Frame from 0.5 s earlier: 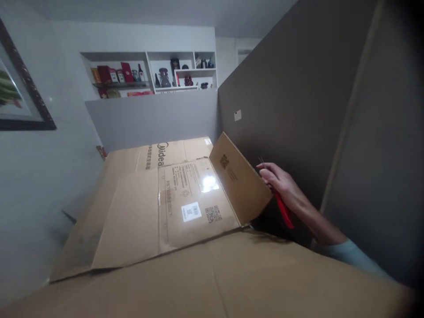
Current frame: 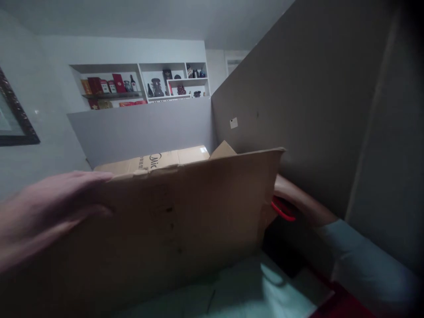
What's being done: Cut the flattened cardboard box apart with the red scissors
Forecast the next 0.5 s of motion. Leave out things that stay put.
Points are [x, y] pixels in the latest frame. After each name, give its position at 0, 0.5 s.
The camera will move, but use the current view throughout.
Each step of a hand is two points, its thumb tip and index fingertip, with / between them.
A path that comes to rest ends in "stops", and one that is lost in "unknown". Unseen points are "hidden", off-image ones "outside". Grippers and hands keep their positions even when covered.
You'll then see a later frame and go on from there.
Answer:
cardboard piece with QR code and white label: [197, 177] [211, 135]
red scissors: [276, 198] [263, 177]

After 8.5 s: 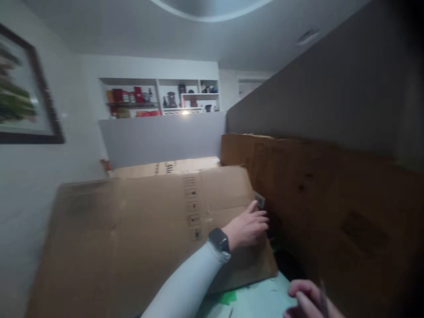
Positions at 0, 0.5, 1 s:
large flattened cardboard box: [152, 234] [162, 236] [151, 233]
red scissors: hidden [238, 266] [235, 302]
left hand: [259, 237]/[262, 232] [233, 237]/[239, 231] [194, 243]/[208, 232]

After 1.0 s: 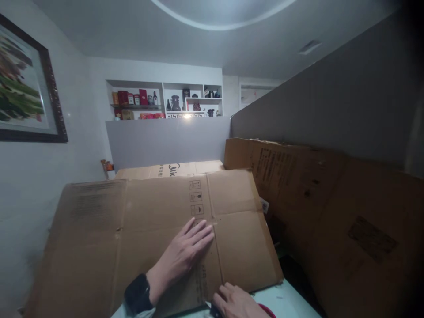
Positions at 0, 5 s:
large flattened cardboard box: [159, 234] [157, 183]
left hand: [202, 247]/[216, 236] [121, 214]/[119, 210]
right hand: [218, 301]/[218, 306] [212, 82]/[210, 63]

